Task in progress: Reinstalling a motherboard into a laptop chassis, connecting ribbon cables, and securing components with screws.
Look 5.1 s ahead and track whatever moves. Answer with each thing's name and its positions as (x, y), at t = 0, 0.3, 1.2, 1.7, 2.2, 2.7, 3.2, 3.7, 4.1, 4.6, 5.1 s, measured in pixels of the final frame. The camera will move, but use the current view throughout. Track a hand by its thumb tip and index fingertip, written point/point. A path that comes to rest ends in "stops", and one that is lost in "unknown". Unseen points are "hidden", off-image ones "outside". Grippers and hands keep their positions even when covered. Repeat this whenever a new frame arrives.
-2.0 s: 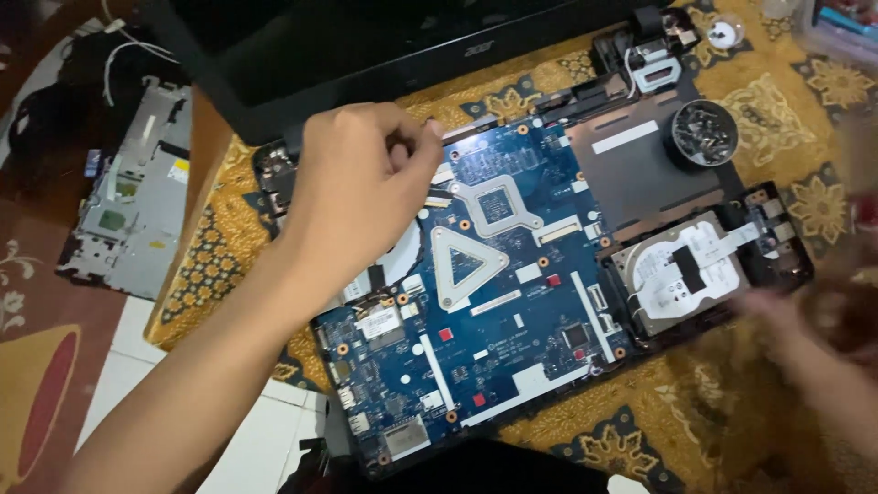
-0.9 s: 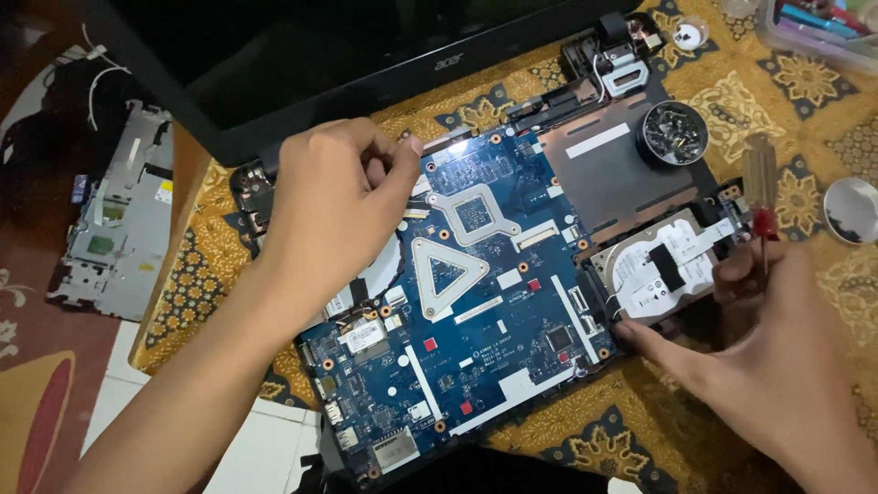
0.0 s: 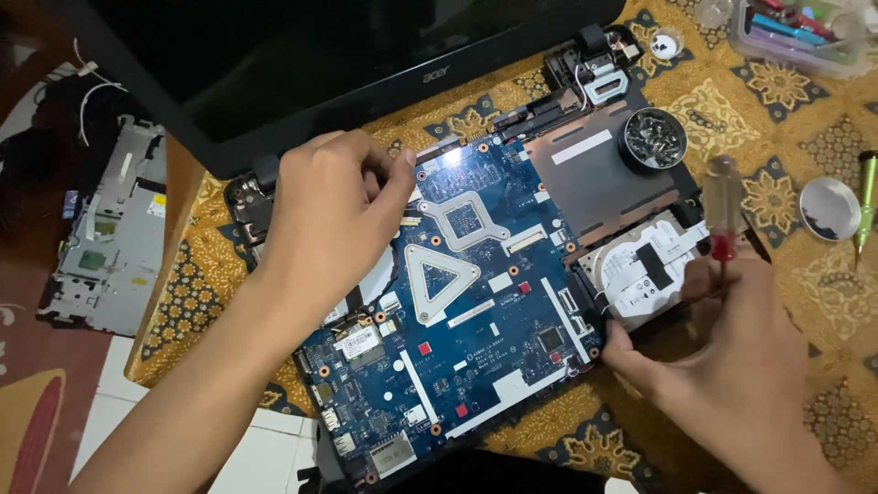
screwdriver with clear and red handle: (723, 266) (754, 205) (716, 186) (763, 164) (781, 176) (837, 184) (813, 184) (766, 187) (819, 191) outside outside
2.5-inch hard drive: (637, 272) (637, 272) (637, 272) (637, 272) (659, 281) (663, 284) (702, 264) (599, 60) (646, 173) (847, 108) (761, 133)
white ribbon cable with black tape: (663, 259) (663, 259) (675, 287) (797, 254) (806, 244) outside (844, 218) (717, 241) stops
left hand: (411, 156)/(401, 182) (409, 156)/(399, 184) (407, 156)/(397, 180) (652, 295)/(680, 227) (673, 262)/(688, 218) (709, 248)/(722, 205) (763, 297)/(759, 213) outside (667, 41)/(728, 84) (629, 128)/(624, 119) (526, 205)/(520, 211)
right hand: (615, 332)/(701, 295) (675, 292)/(688, 227) (705, 269)/(658, 208) (765, 225)/(689, 180) (759, 216)/(716, 172) (873, 179)/(762, 149) (804, 159)/(749, 155) (717, 259)/(691, 190) (731, 191)/(772, 187) outside (800, 150)/(872, 140)

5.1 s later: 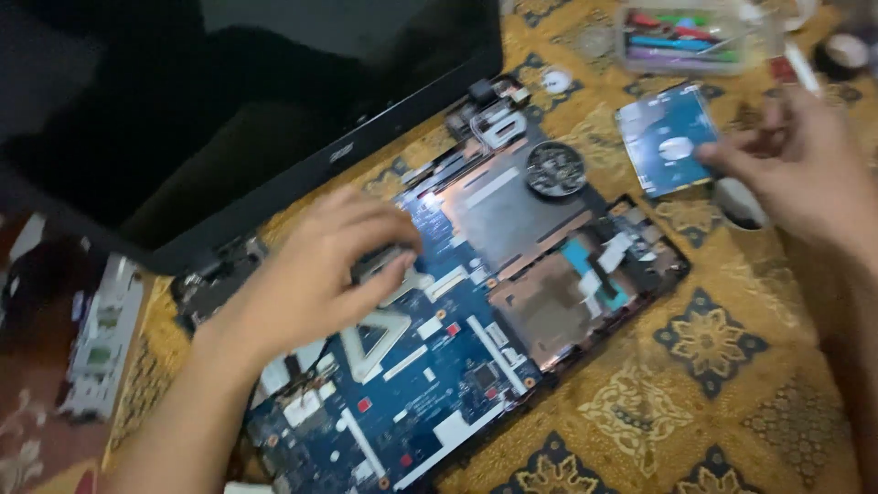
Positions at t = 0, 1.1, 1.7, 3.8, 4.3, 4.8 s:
screwdriver with clear and red handle: (792, 96) (824, 115) (844, 108) hidden hidden hidden
round silver tin lid: (741, 204) (758, 195) (783, 179) hidden hidden hidden
small green screwdriver: (794, 187) (794, 187) (843, 174) hidden hidden hidden
left hand: (410, 256)/(423, 258) (415, 264)/(433, 247) (418, 262)/(431, 243) (346, 226)/(389, 212) (218, 232)/(285, 220) (200, 337)/(237, 297)
right hand: (707, 150)/(764, 132) (741, 233)/(801, 173) (763, 214)/(834, 142) unknown

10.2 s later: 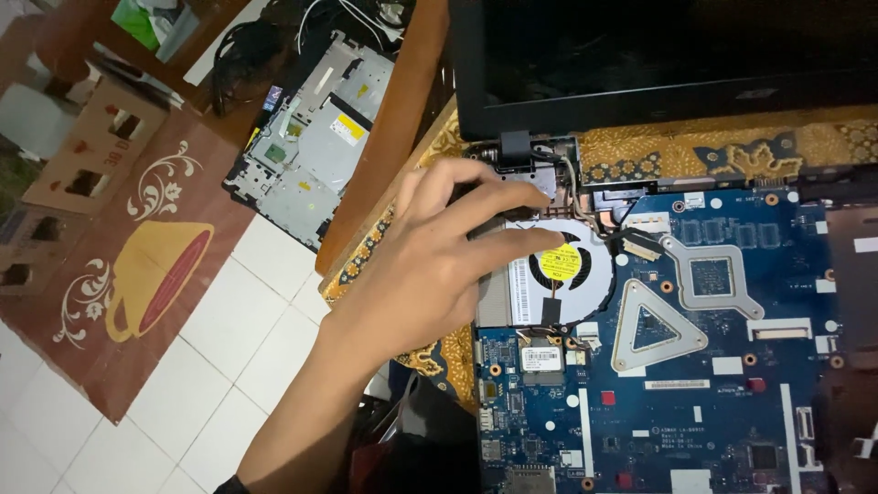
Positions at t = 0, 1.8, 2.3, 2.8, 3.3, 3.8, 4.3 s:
screwdriver with clear and red handle: hidden hidden hidden hidden outside outside (835, 385)
left hand: (472, 234)/(550, 241) (465, 259)/(541, 278) (467, 269)/(561, 294) (458, 274)/(555, 290) (513, 283)/(541, 267) (540, 283)/(605, 261) (649, 240)/(635, 213)

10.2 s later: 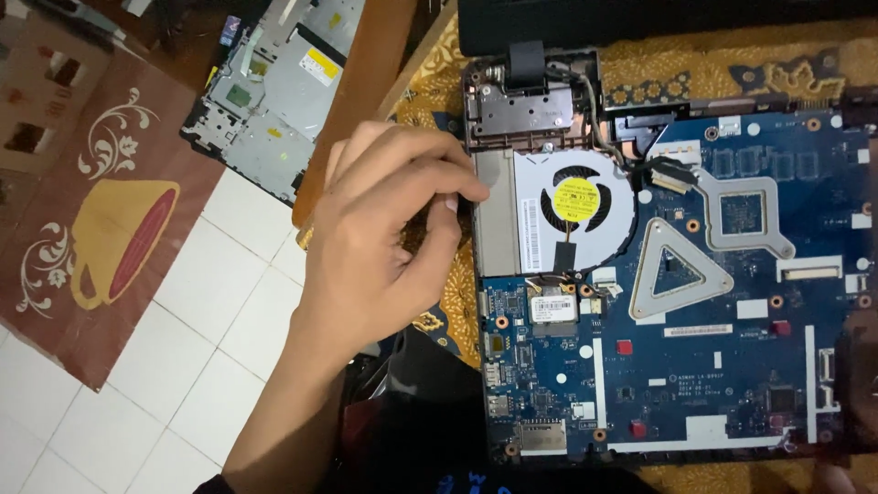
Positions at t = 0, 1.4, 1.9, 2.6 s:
left hand: (437, 198)/(479, 196) (439, 209)/(484, 214) (441, 210)/(487, 214) (440, 204)/(481, 205)

